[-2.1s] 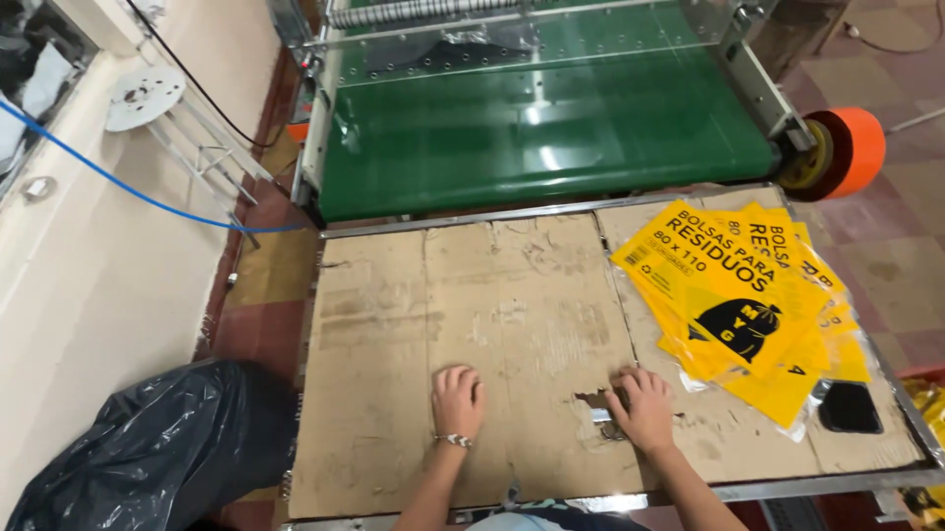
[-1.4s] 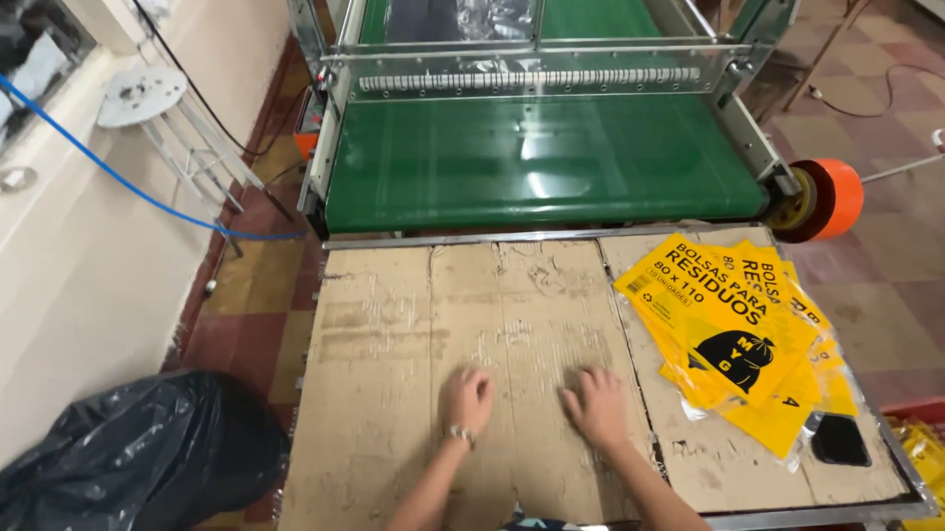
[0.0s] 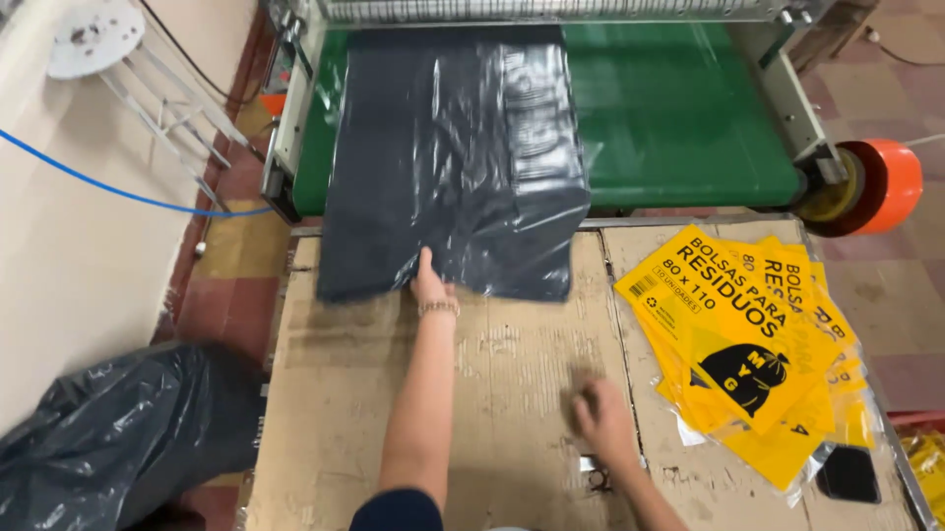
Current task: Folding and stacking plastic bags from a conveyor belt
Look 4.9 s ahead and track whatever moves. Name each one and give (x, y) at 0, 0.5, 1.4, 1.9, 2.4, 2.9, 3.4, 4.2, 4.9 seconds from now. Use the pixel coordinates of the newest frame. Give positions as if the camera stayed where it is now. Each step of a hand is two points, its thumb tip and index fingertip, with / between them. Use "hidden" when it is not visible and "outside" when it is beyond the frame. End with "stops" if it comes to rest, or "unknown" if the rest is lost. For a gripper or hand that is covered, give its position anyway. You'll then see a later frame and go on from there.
black plastic garbage bags: (450, 165) (420, 434) (421, 414) (429, 403) (474, 321) (460, 299) (411, 297) (379, 363) (374, 452)
right hand: (577, 398)/(579, 379) (603, 428)/(605, 399) (629, 423)/(641, 449) (590, 476)/(601, 462) (558, 270)/(571, 245) (563, 248)/(589, 236) (592, 307)/(590, 306) (563, 300)/(562, 278) (610, 477)/(609, 465)

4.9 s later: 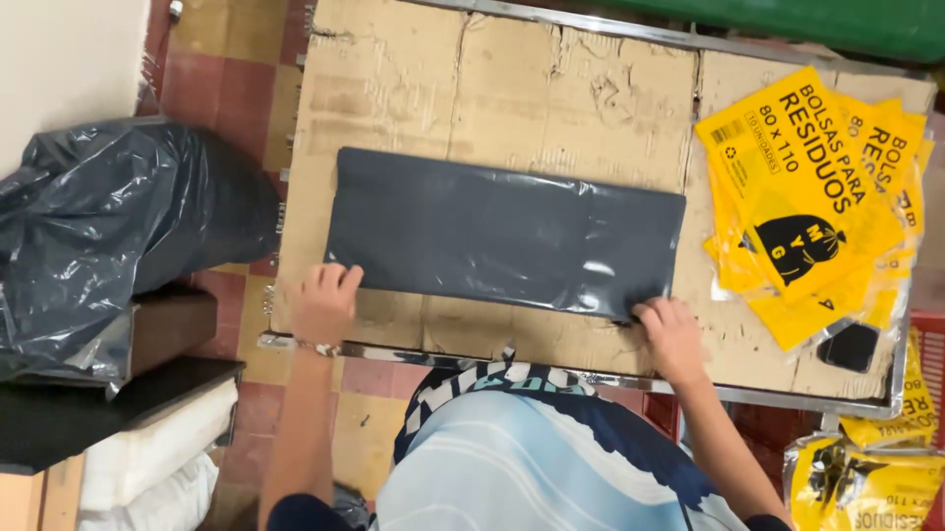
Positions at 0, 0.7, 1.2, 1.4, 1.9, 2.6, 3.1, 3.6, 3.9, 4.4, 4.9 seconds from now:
black plastic garbage bags: (505, 233) (510, 256) (518, 270) (527, 264) (604, 288) (707, 336) (768, 390) (881, 400) (911, 345) (732, 286) (783, 307)
yellow printed packaging sleeve: (783, 180) (783, 180) (783, 180) (783, 180) (783, 180) (783, 180) (771, 185) (787, 182) (817, 178) (600, 159) (522, 145)
left hand: (355, 275)/(358, 270) (484, 236)/(467, 191) (421, 297)/(413, 247) (429, 308)/(422, 303) (493, 230)/(490, 239) (632, 254)/(630, 238) (783, 305)/(803, 293) (841, 249)/(846, 251) (902, 261)/(873, 255) (596, 240)/(590, 251) (559, 251)/(532, 244)
right hand: (634, 320)/(637, 310) (546, 242)/(574, 202) (542, 253)/(569, 211) (453, 324)/(455, 276) (587, 330)/(567, 320) (690, 321)/(744, 287) (701, 382)/(698, 368) (776, 398)/(771, 391) (800, 338)/(788, 327) (672, 242)/(666, 232) (764, 321)/(773, 308)

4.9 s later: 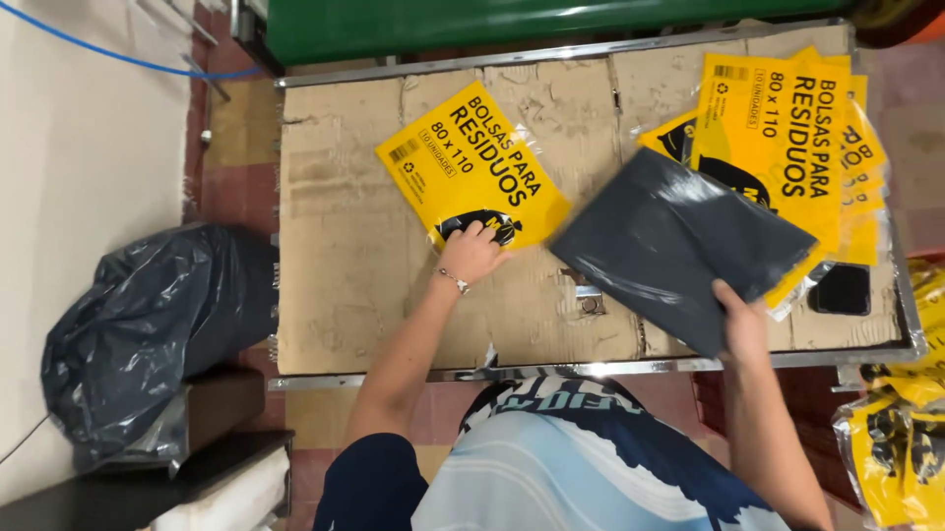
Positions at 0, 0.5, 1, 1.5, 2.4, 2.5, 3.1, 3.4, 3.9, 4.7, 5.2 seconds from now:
black plastic garbage bags: (682, 248) (590, 327) (573, 333) (570, 288) (497, 342) (497, 342) hidden hidden hidden hidden hidden
yellow printed packaging sleeve: (472, 170) (474, 171) (470, 173) (466, 165) (491, 199) (506, 240) (551, 222) (552, 250) outside (939, 301) (939, 301)
left hand: (513, 252)/(489, 250) (504, 250)/(499, 242) (496, 252)/(490, 252) (464, 269)/(459, 263) (436, 304)/(447, 281) (444, 342)/(460, 320) (501, 329)/(515, 325) (557, 378)/(568, 378) (626, 347)/(626, 353) (641, 319)/(637, 324) (656, 312)/(651, 316)
right hand: (713, 274)/(726, 262) (645, 351)/(649, 332) (634, 349)/(636, 332) (615, 308)/(620, 299) (565, 259)/(574, 272) (574, 311)/(585, 326) (595, 320)/(564, 331) (579, 302)/(564, 295) outside outside (858, 371)/(910, 381)

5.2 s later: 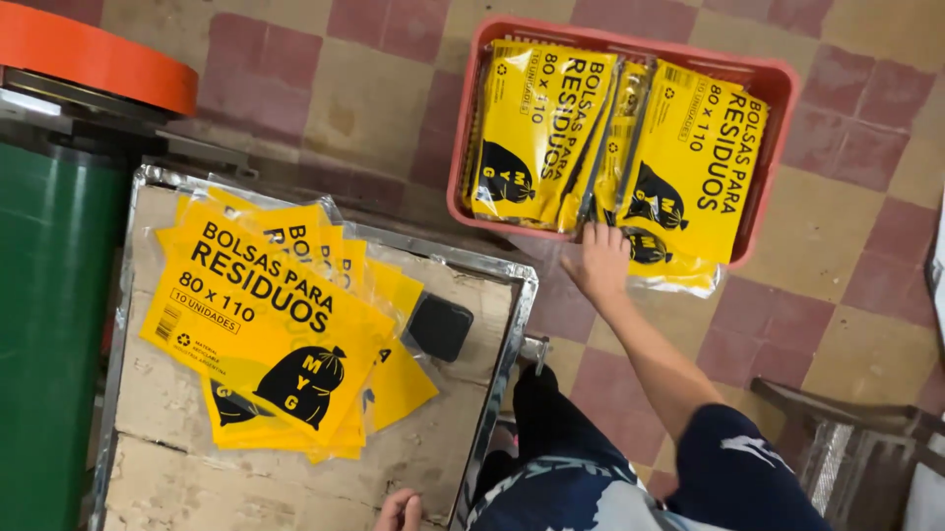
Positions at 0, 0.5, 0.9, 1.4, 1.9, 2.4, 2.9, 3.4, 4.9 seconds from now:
filled yellow bag packs: (694, 170) (658, 208) (740, 160) (627, 180) stops
left hand: (415, 494)/(420, 490) (424, 485)/(430, 483) (431, 497)/(438, 493) outside outside outside outside outside outside
right hand: (562, 254)/(588, 218) (723, 254)/(719, 245) (917, 215)/(917, 200) (556, 391)/(567, 351) outside outside outside outside outside

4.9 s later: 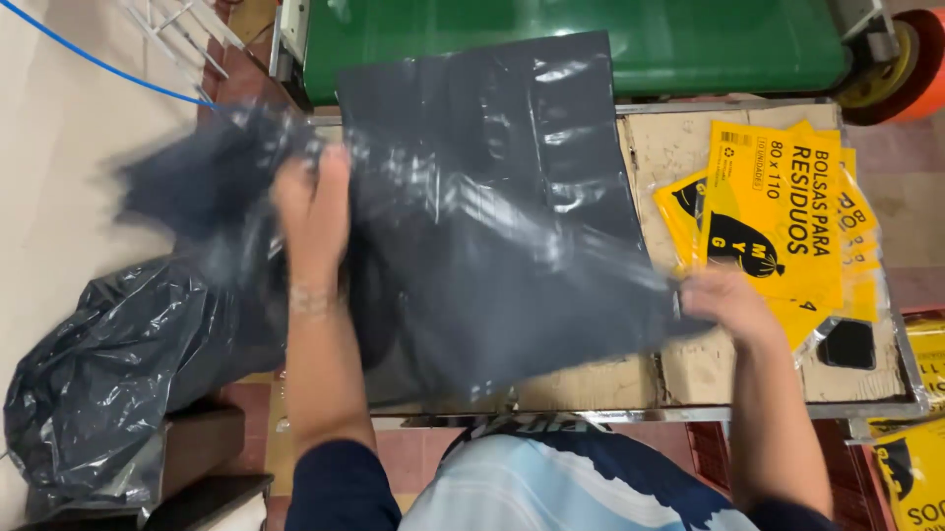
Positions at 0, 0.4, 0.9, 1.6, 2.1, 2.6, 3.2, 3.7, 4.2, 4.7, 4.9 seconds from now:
black plastic garbage bags: (458, 229) (490, 199) (498, 229) (497, 234) (505, 227) (497, 260) (489, 254) (504, 267) (490, 243) (484, 284) (488, 284)
left hand: (344, 158)/(342, 181) (369, 297)/(344, 309) (361, 357)/(348, 368) (526, 220)/(514, 184) (452, 161)/(450, 145) (361, 186)/(349, 184) (451, 183)/(435, 152) (372, 183)/(370, 171) (335, 257)/(336, 253) (469, 335)/(466, 306) (459, 327)/(446, 289)
right hand: (677, 290)/(689, 303) (631, 257)/(645, 264) (655, 347)/(664, 352) (587, 135)/(633, 118) (612, 113)/(625, 102) (626, 186)/(616, 183) (533, 184)/(529, 155) (605, 175)/(608, 158) (660, 257)/(665, 249) (512, 341)/(519, 302) (508, 334)/(525, 282)

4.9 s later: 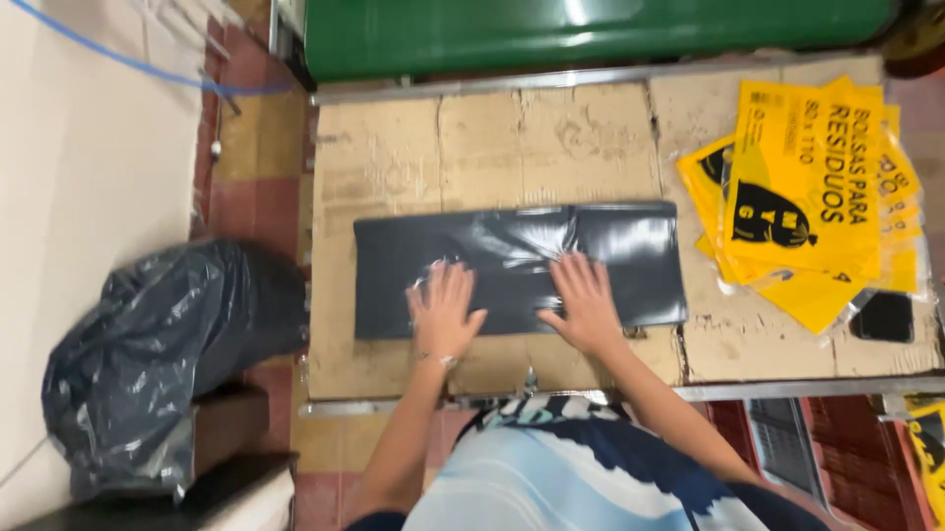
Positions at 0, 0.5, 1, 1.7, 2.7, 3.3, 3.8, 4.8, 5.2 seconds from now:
black plastic garbage bags: (517, 270) (521, 278) (517, 284) (606, 293) (716, 365) (753, 368) (758, 363) (639, 245) (720, 338)
yellow printed packaging sleeve: (800, 177) (800, 177) (800, 177) (800, 177) (781, 161) (730, 190) (743, 175) (496, 203) (504, 202)
left hand: (484, 312)/(470, 274) (497, 257)/(482, 217) (451, 350)/(446, 346) (522, 286)/(509, 294) (801, 248)/(829, 245) (746, 248)/(739, 236) (778, 221)/(761, 225) (483, 274)/(485, 277) (524, 273)/(525, 280)
right hand: (534, 317)/(550, 264) (536, 250)/(554, 211) (471, 357)/(473, 308) (614, 355)/(609, 348) (765, 384)/(763, 386) (805, 401)/(815, 416) (807, 397)/(815, 412) (664, 275)/(667, 272) (751, 381)/(749, 371)

